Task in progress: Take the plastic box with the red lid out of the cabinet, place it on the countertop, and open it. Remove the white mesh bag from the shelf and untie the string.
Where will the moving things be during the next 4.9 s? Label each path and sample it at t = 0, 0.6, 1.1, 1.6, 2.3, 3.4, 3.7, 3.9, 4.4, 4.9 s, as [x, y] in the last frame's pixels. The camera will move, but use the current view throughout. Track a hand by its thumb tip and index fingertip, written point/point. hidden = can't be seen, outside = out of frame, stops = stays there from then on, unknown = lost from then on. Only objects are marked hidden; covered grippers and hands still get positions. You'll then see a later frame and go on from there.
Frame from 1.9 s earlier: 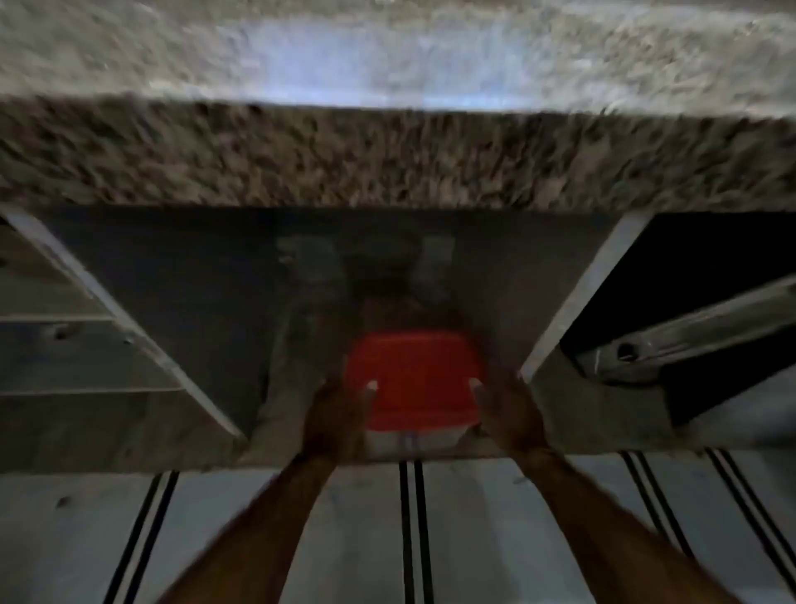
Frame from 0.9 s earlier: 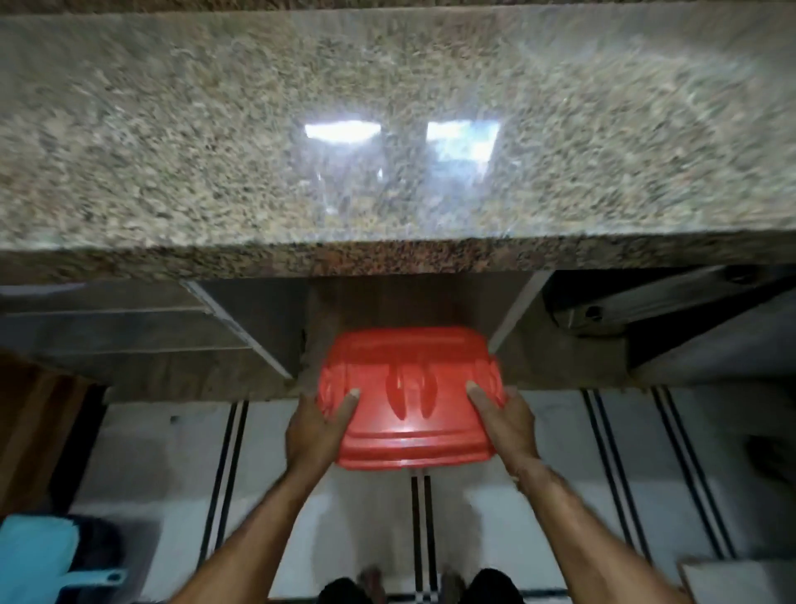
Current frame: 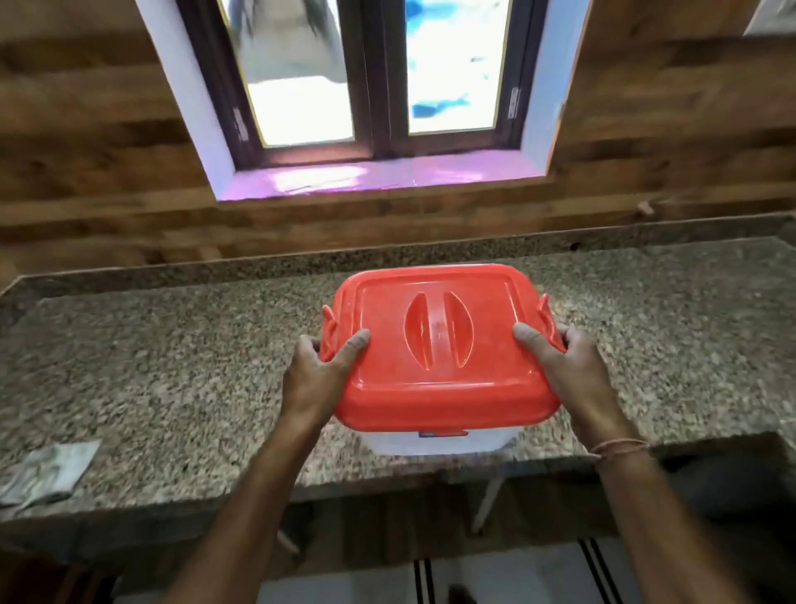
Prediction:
translucent plastic box with red handles: [440, 438] [445, 336] [403, 301] stops
red plastic lid: [440, 344] [432, 288] [408, 298] [408, 298] [401, 283] [534, 334] [527, 343] [525, 344] [508, 326] [508, 326]
left hand: [365, 329]/[337, 342] [366, 251]/[371, 295] [321, 264]/[332, 286] [333, 253]/[334, 269] [342, 246]/[314, 253] [517, 270]/[477, 239] [515, 270]/[475, 240] [515, 268]/[474, 240] [482, 254]/[437, 230] [210, 292]/[156, 273]
right hand: [515, 324]/[530, 335] [486, 257]/[491, 268] [485, 252]/[477, 281] [497, 258]/[487, 272] [464, 239]/[476, 241] [577, 310]/[588, 307] [572, 325]/[586, 317] [572, 329]/[586, 319] [529, 253]/[536, 242] [266, 255]/[268, 236]

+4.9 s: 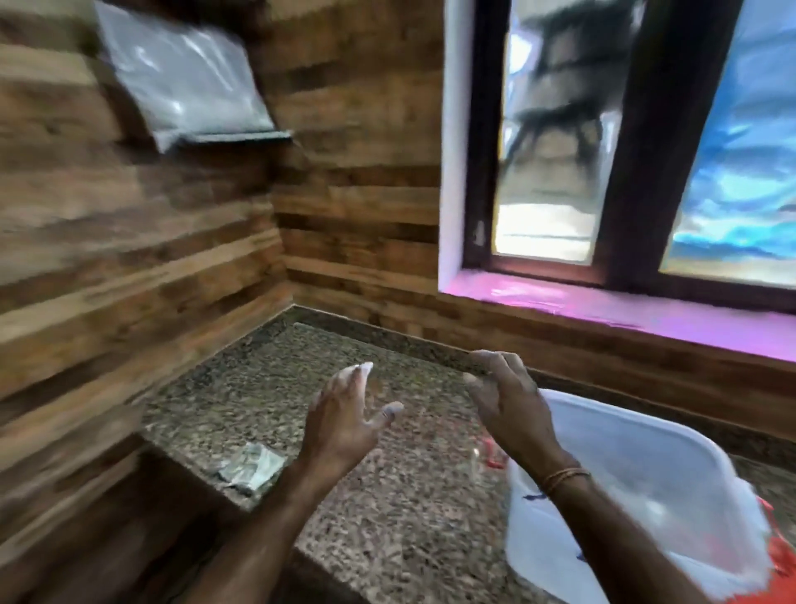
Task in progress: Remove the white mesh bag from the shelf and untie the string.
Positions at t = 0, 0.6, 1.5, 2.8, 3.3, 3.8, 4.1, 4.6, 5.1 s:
white mesh zipper bag: [187, 77] [187, 77] [171, 97] [274, 165] [358, 379] [369, 458] [355, 457] [355, 435] [349, 435]
left hand: [407, 402]/[371, 363] [229, 227]/[209, 198] [123, 33]/[95, 8] unknown
right hand: [467, 382]/[473, 362] [307, 207]/[313, 193] [174, 51]/[166, 18] [289, 93]/[317, 99] [396, 333]/[411, 332] [408, 403]/[419, 406] [371, 422]/[372, 418] [266, 434]/[284, 445] [283, 423]/[292, 439]

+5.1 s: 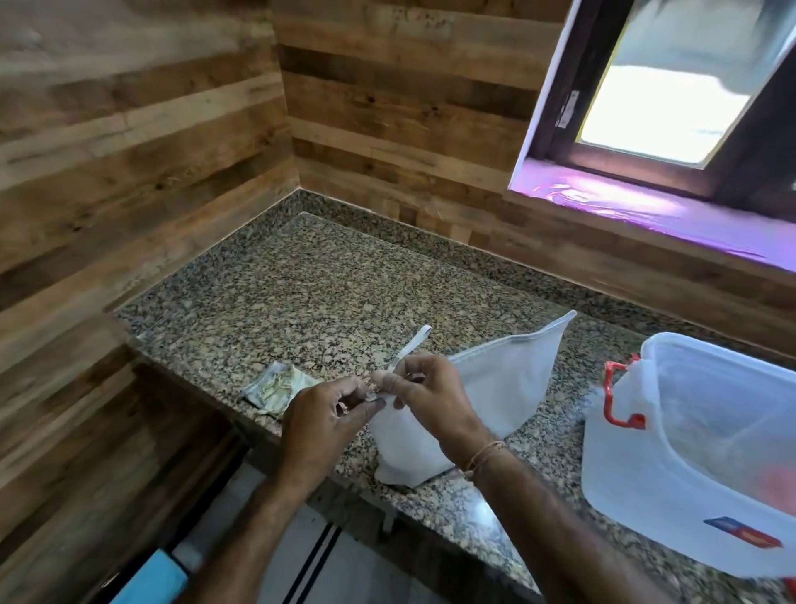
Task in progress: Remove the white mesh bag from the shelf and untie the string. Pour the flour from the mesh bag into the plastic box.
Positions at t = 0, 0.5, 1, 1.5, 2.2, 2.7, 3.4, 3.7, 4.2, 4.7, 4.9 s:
white mesh zipper bag: [473, 399] [432, 404] [436, 403] [426, 396] [424, 397] [431, 404] [431, 411] [429, 431] stops
left hand: [385, 399]/[365, 409] [404, 384]/[395, 352] [386, 380]/[355, 383] [353, 389]/[348, 381] [337, 395]/[341, 391] [332, 378]/[340, 379] [329, 367]/[329, 383] [328, 402]/[339, 390] [331, 408]/[330, 396] [324, 358]/[353, 412] [346, 383]/[358, 417]
right hand: [376, 374]/[389, 395] [445, 340]/[449, 359] [569, 318]/[571, 348] [540, 345]/[538, 348] [521, 380]/[516, 388] [540, 395]/[530, 403] [543, 400]/[524, 408] [530, 434]/[527, 413] [544, 415]/[536, 407] [526, 386]/[507, 431] [510, 404]/[510, 444]

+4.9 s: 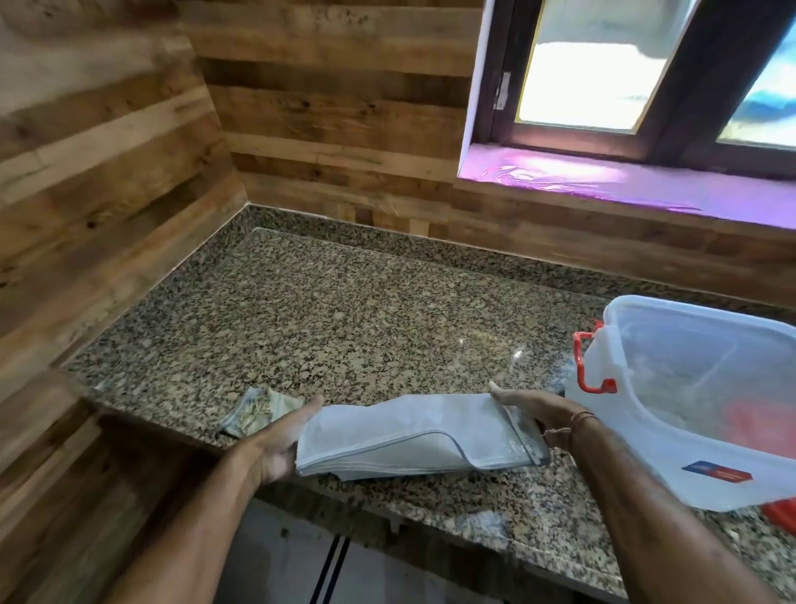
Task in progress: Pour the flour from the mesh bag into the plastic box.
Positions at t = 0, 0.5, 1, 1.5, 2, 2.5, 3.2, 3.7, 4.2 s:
white mesh zipper bag: [417, 436] [417, 448] [405, 431] [568, 262] [754, 316] [738, 342] [715, 344] [742, 338] [754, 340]
left hand: [324, 398]/[343, 429] [356, 425]/[353, 439] [342, 414]/[338, 414] [477, 244]/[461, 245] [685, 299]/[668, 301] [666, 367]/[643, 326] [636, 272]/[622, 285] [667, 269]/[646, 259] [701, 275]/[669, 265]
right hand: [489, 390]/[495, 429] [468, 415]/[486, 437] [474, 397]/[481, 416] [677, 239]/[663, 246] outside outside outside outside outside

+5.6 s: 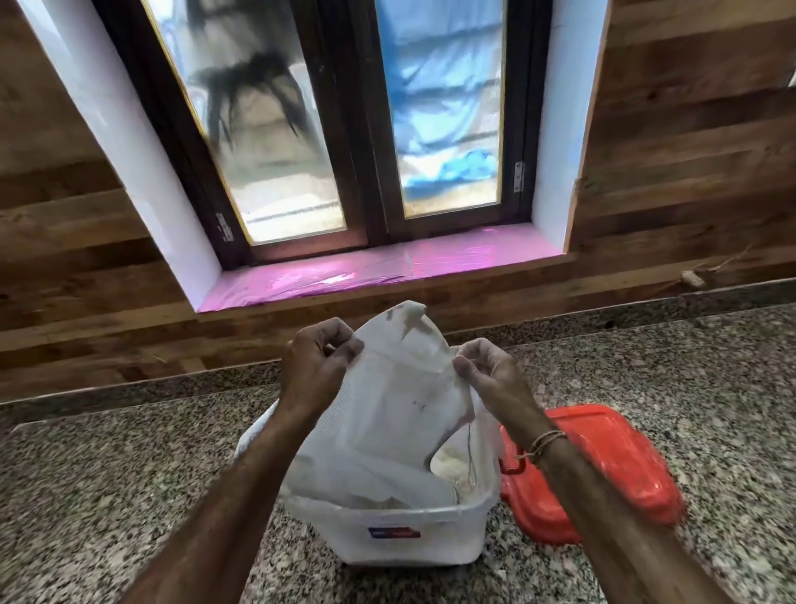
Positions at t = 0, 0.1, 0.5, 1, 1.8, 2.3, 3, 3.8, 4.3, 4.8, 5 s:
white mesh zipper bag: [386, 411] [382, 407] [370, 413] [375, 418] [372, 411] [377, 424] [367, 417] [374, 409] [364, 397] [359, 405] [356, 404]
left hand: [359, 341]/[354, 353] [353, 340]/[348, 353] [342, 334]/[343, 347] [414, 316]/[408, 310] [387, 312]/[381, 326] [393, 352]/[372, 358] [353, 379]/[331, 372] [306, 376]/[292, 321] [327, 435]/[310, 409] [286, 364]/[269, 354] [289, 349]/[283, 343]
right hand: [451, 362]/[454, 364] [443, 370]/[444, 362] [444, 377]/[455, 385] [442, 379]/[455, 389] [453, 386]/[463, 396] [413, 342]/[402, 319] [428, 328]/[420, 327] [388, 325]/[394, 326] [393, 317]/[401, 318] [384, 327]/[393, 326] [390, 323]/[394, 324]

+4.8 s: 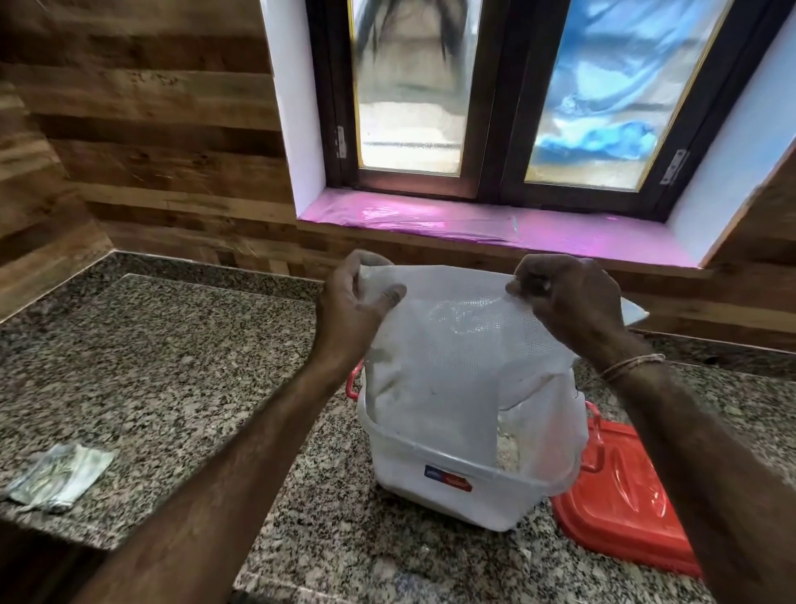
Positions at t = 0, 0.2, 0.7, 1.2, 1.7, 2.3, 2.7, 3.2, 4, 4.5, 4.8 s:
white mesh zipper bag: [460, 351] [458, 349] [470, 366] [465, 356] [455, 340] [472, 338] [469, 336] [477, 323] [402, 293] [228, 383] [239, 410]
left hand: [403, 289]/[389, 274] [409, 275]/[404, 267] [443, 313]/[443, 278] [415, 309]/[400, 298] [394, 324]/[394, 307] [399, 347]/[392, 331] [399, 362]/[395, 348] [406, 333]/[405, 327] [323, 299]/[319, 289] [169, 389]/[162, 382] [176, 435]/[150, 420]
right hand: [506, 283]/[516, 285] [515, 281]/[519, 283] [502, 293]/[513, 300] [514, 286]/[526, 290] [536, 282]/[558, 263] [587, 312]/[583, 306] [571, 340]/[559, 331] [559, 365]/[558, 349] [476, 288]/[481, 271] [303, 361]/[308, 353] [316, 409]/[334, 394]

